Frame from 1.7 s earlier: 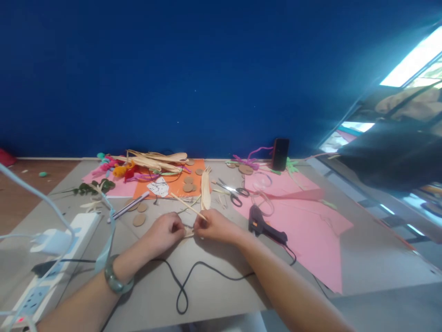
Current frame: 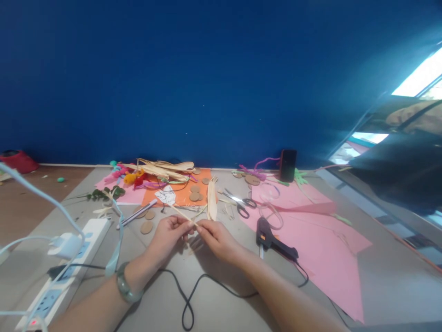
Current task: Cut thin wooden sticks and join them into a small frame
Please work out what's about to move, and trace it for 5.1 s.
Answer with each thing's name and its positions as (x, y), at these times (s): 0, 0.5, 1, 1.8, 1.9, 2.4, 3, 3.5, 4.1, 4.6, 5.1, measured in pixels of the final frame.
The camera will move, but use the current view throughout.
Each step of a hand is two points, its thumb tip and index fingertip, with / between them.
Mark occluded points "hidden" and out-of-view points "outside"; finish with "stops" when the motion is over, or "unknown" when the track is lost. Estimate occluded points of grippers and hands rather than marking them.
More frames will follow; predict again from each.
long thin wooden stick: (189, 219) (190, 225) (189, 225) (195, 218) (199, 216) (190, 222) (191, 228) (193, 223) (189, 222) (191, 226) (202, 207)
short thin wooden strip: (195, 217) (198, 232) (197, 235) (199, 230) (200, 228) (199, 227) (199, 235) (198, 235) (198, 231) (198, 234) (197, 223)
left hand: (193, 222)/(191, 225) (200, 231)/(198, 232) (197, 229)/(195, 236) (196, 231)/(194, 238) (196, 229)/(192, 236) (196, 227)/(192, 235) (198, 232)/(196, 242) (197, 232)/(195, 240) (195, 229)/(193, 236) (199, 234)/(198, 243) (193, 226)/(190, 235)
right hand: (198, 226)/(199, 238) (198, 223)/(201, 239) (196, 227)/(200, 244) (201, 222)/(214, 242) (208, 216)/(219, 236) (201, 226)/(201, 237) (199, 225)/(208, 239) (200, 224)/(209, 236) (200, 229)/(204, 236) (198, 226)/(207, 239) (210, 215)/(213, 222)

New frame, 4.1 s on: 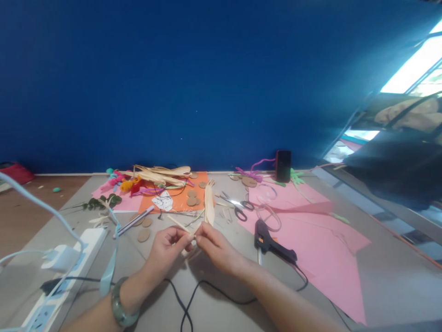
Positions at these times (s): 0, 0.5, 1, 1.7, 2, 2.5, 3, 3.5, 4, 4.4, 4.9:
long thin wooden stick: (185, 229) (187, 233) (198, 212) (186, 231) (186, 229) (186, 230) (204, 206) (185, 230) (187, 230) (194, 220) (195, 226)
short thin wooden strip: (194, 237) (195, 240) (193, 229) (194, 240) (193, 240) (192, 242) (194, 235) (192, 239) (193, 238) (194, 235) (175, 241)
left hand: (192, 235)/(190, 243) (196, 241)/(195, 249) (189, 233)/(187, 241) (196, 238)/(194, 248) (194, 239)/(195, 245) (194, 241)/(194, 248) (191, 237)/(190, 244) (192, 236)/(190, 244) (192, 238)/(190, 245) (191, 236)/(189, 243) (171, 244)/(169, 250)
right hand: (196, 235)/(200, 242) (193, 232)/(204, 245) (206, 220)/(209, 227) (194, 232)/(199, 244) (193, 234)/(199, 245) (192, 235)/(202, 246) (208, 217)/(215, 230) (191, 235)/(194, 243) (192, 232)/(198, 250) (200, 224)/(207, 244) (197, 238)/(198, 240)

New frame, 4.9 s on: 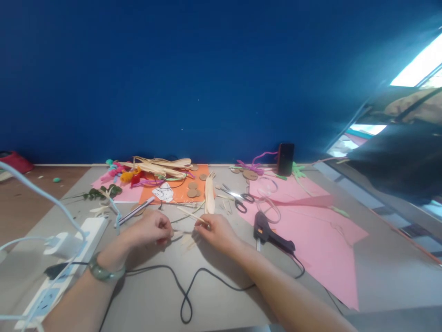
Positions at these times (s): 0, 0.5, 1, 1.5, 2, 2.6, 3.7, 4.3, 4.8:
long thin wooden stick: (195, 217) (189, 222) (194, 222) (201, 212) (203, 211) (196, 206) (188, 219) stops
short thin wooden strip: (188, 233) (188, 233) (189, 236) (190, 230) (192, 229) (194, 215) (195, 225) stops
left hand: (172, 233)/(170, 239) (164, 233)/(161, 238) (182, 231)/(183, 229) (187, 229)/(185, 233) (193, 229)/(189, 237) (190, 222)/(187, 228) (196, 226)/(193, 230) (194, 225)/(191, 228) (193, 223)/(191, 227)
right hand: (197, 228)/(198, 230) (196, 234)/(197, 236) (199, 233)/(201, 238) (199, 224)/(203, 228) (196, 225)/(195, 222) (204, 212)/(203, 218) (193, 220)/(202, 229) (194, 221)/(199, 227) (194, 223)/(198, 227)

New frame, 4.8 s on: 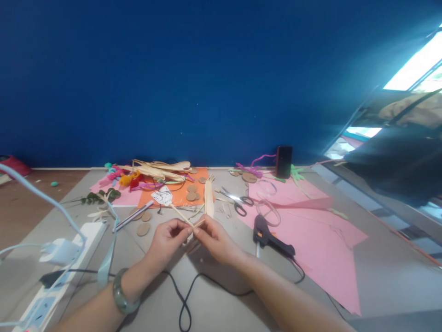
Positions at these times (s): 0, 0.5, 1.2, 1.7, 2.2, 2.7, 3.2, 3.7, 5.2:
long thin wooden stick: (186, 220) (187, 222) (185, 222) (187, 221) (192, 217) (194, 211) (186, 222) (191, 217) (191, 217)
right hand: (193, 227)/(198, 231) (194, 225)/(201, 233) (193, 227)/(202, 234) (195, 228)/(204, 235) (201, 224)/(212, 230) (200, 224)/(205, 226) (193, 227)/(201, 234) (198, 224)/(209, 233) (197, 224)/(207, 232)

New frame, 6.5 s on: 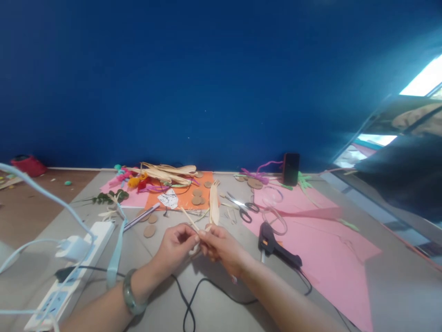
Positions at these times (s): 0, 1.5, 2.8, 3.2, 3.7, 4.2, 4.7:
long thin wooden stick: (193, 222) (197, 217) (193, 221) (207, 216) (192, 225) (193, 228) (200, 223)
short thin wooden strip: (198, 237) (199, 233) (198, 232) (185, 225) (177, 230) (178, 229) (182, 228)
left hand: (198, 235)/(195, 240) (196, 231)/(191, 235) (196, 232)/(193, 238) (181, 222)/(178, 228) (172, 232)/(172, 237) (171, 233)/(172, 234) (175, 228)/(175, 229)
right hand: (200, 228)/(206, 239) (204, 222)/(213, 235) (201, 227)/(209, 238) (207, 225)/(213, 229) (199, 235)/(201, 237) (201, 234)/(201, 238) (203, 231)/(206, 236)

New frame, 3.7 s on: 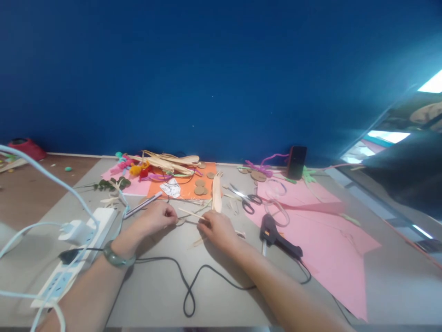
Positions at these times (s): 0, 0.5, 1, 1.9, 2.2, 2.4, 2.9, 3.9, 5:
long thin wooden stick: (195, 215) (196, 217) (204, 212) (211, 208) (212, 209) (212, 205) (194, 214) (211, 200) (202, 212)
left hand: (175, 221)/(176, 225) (175, 221)/(175, 222) (179, 217)/(178, 217) (201, 221)/(198, 224) (201, 223)/(196, 226) (201, 221)/(197, 227) (202, 219)/(197, 223) (201, 222)/(197, 228) (203, 226)/(200, 231)
right hand: (202, 225)/(204, 227) (204, 224)/(204, 227) (207, 220)/(210, 226) (206, 216)/(206, 221) (205, 219)/(208, 224) (209, 214)/(210, 220) (203, 221)/(204, 227) (214, 212)/(224, 223) (208, 220)/(217, 229)

